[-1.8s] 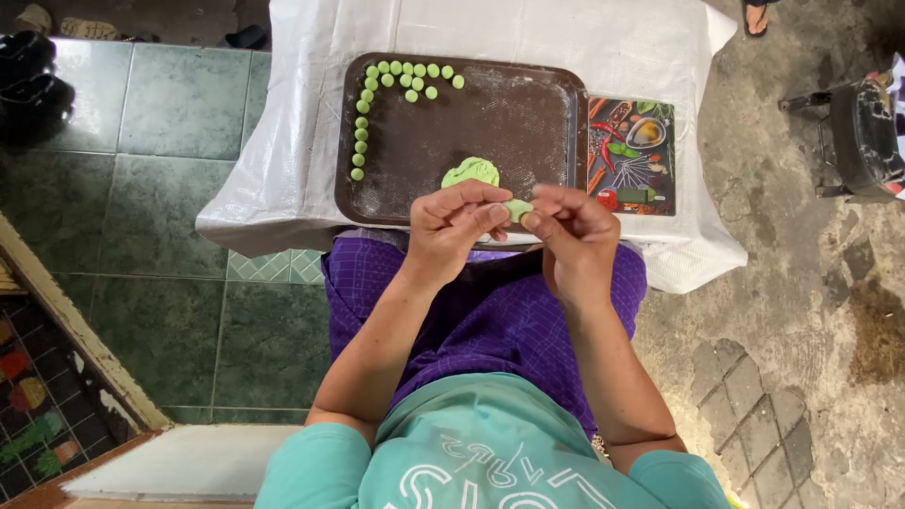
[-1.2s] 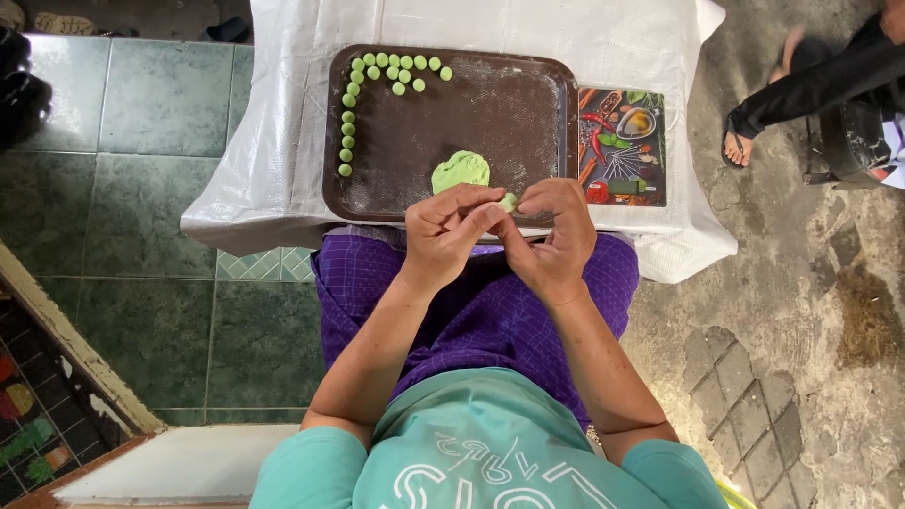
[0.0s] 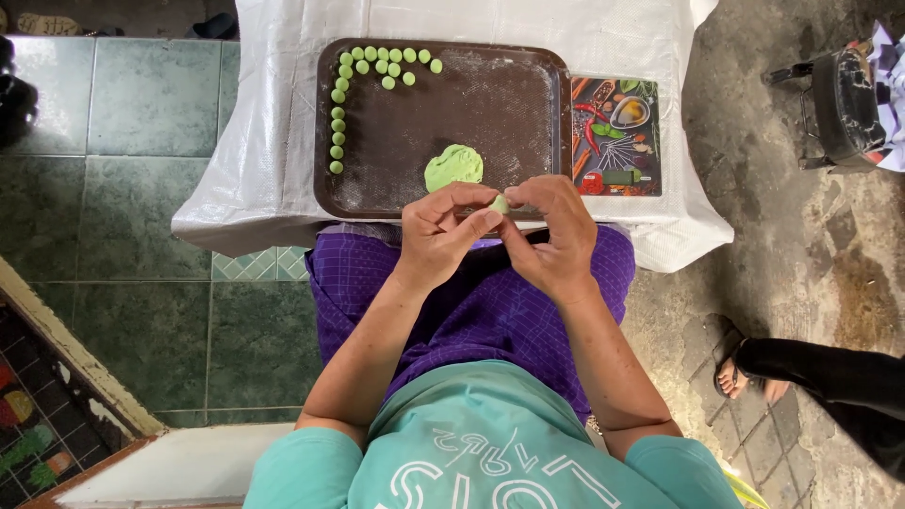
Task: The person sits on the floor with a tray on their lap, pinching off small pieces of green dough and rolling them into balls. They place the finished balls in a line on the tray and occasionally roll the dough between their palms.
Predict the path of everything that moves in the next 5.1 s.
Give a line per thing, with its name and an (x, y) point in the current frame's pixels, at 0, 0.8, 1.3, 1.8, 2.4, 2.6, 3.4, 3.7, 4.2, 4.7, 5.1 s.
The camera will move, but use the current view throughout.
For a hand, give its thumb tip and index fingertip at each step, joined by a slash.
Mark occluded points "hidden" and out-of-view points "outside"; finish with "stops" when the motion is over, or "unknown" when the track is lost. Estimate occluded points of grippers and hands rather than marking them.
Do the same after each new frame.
small piece of green dough: (499, 205) (485, 218) (493, 207) (484, 220) (483, 214) (488, 208) (487, 209) (482, 223) (482, 208) (484, 203) (486, 213)
left hand: (497, 214)/(494, 195) (480, 218)/(481, 208) (484, 208)/(487, 191) (474, 218)/(478, 210) (481, 217)/(475, 209) (482, 213)/(485, 199) (483, 209)/(483, 199) (476, 219)/(477, 206) (476, 208)/(482, 193) (483, 207)/(479, 199) (483, 213)/(489, 206)
right hand: (490, 208)/(505, 193) (497, 228)/(489, 211) (492, 217)/(500, 202) (493, 225)/(492, 214) (484, 225)/(485, 215) (491, 208)/(492, 208) (487, 216)/(492, 204) (484, 233)/(487, 219) (484, 224)/(484, 206) (482, 208)/(485, 204) (485, 223)/(491, 211)

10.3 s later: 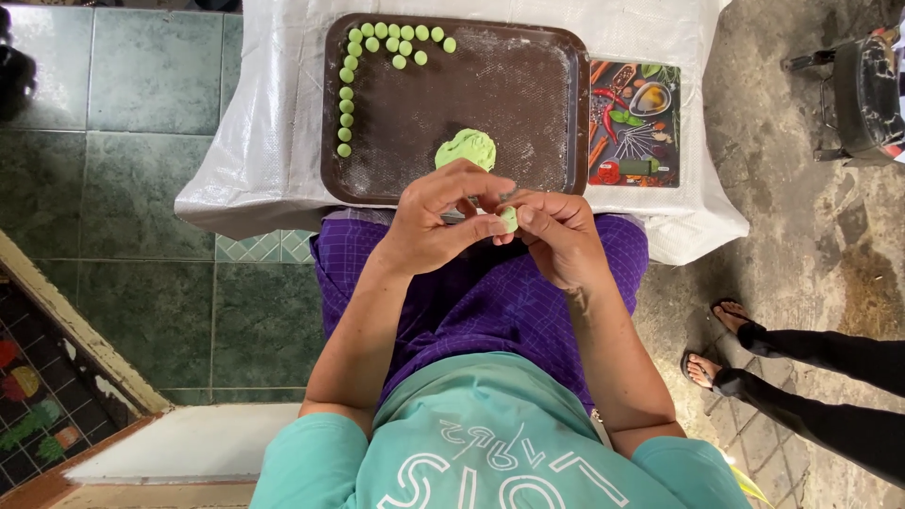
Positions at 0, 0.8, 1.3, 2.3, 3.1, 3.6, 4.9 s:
small piece of green dough: (509, 219) (517, 198) (515, 218) (514, 229) (516, 201) (514, 208) (508, 209)
left hand: (508, 223)/(508, 191) (506, 203)/(515, 201) (511, 213)/(511, 203) (517, 228)/(517, 216) (509, 206)/(512, 203) (505, 206)/(510, 197) (501, 211)/(508, 190)
right hand: (515, 212)/(502, 210) (528, 198)/(511, 190) (530, 209)/(520, 196) (517, 221)/(515, 228) (528, 200)/(516, 204) (521, 212)/(512, 195) (502, 224)/(516, 201)

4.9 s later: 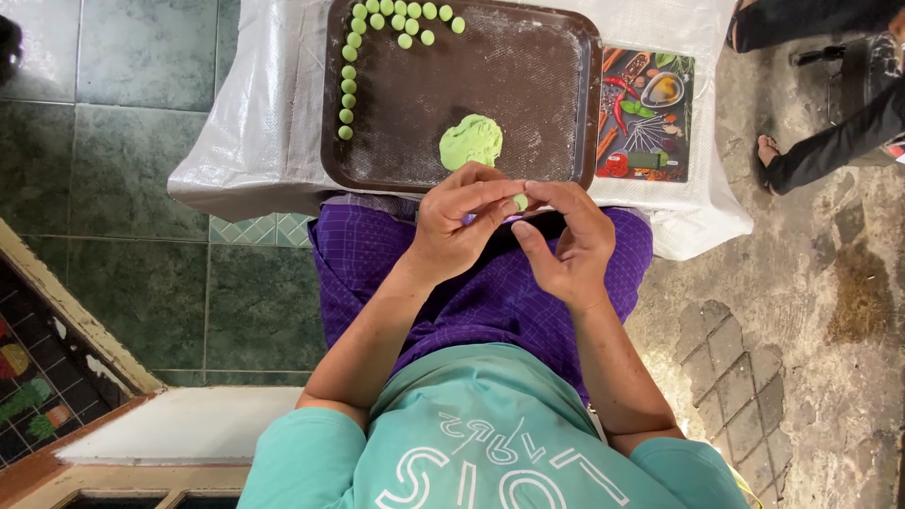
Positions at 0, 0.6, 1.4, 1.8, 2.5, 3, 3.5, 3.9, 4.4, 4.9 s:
right hand: (513, 217)/(528, 194) (528, 195)/(533, 183) (537, 200)/(535, 176) (517, 207)/(524, 180) (521, 196)/(527, 178) (522, 200)/(521, 180) (516, 216)/(520, 170) (520, 215)/(524, 177) (509, 220)/(527, 167) (512, 220)/(524, 172)

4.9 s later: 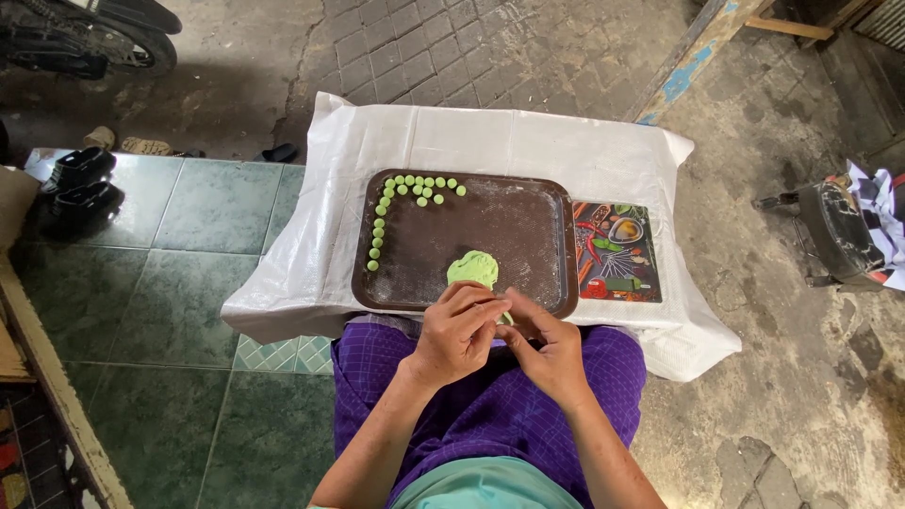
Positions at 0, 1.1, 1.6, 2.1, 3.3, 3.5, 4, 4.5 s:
right hand: (505, 330)/(512, 292) (503, 322)/(503, 308) (505, 324)/(502, 311) (506, 324)/(503, 317) (508, 325)/(502, 316) (490, 339)/(492, 307) (489, 325)/(487, 324) (500, 327)/(494, 320)

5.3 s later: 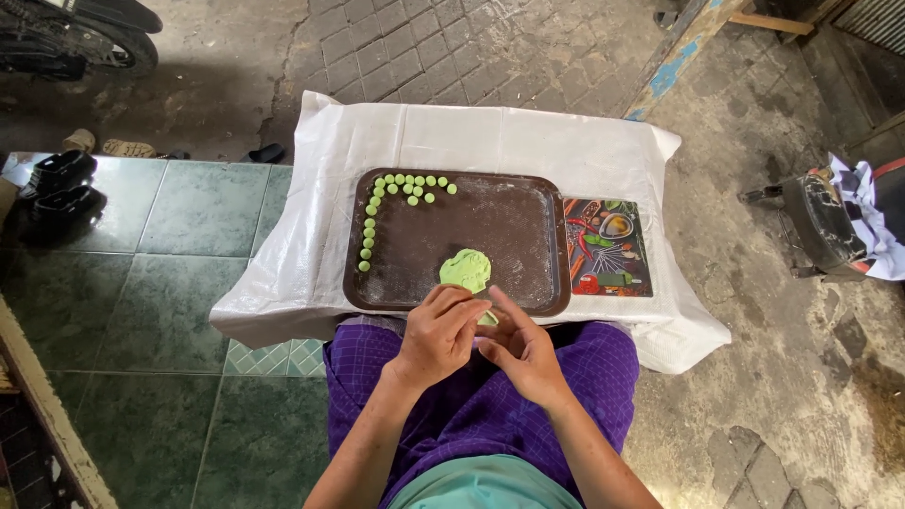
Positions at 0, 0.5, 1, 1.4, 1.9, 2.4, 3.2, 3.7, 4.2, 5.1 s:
left hand: (477, 308)/(487, 305) (484, 316)/(494, 310) (483, 304)/(491, 298) (483, 306)/(492, 297) (483, 308)/(485, 301) (476, 307)/(477, 300) (490, 323)/(487, 299) (481, 328)/(473, 301) stops
right hand: (481, 346)/(491, 290) (486, 329)/(478, 312) (488, 319)/(477, 300) (493, 313)/(491, 303) (504, 314)/(503, 299) (499, 325)/(501, 310) (513, 319)/(507, 315) (510, 332)/(514, 309) (502, 330)/(506, 315) (493, 337)/(496, 326)

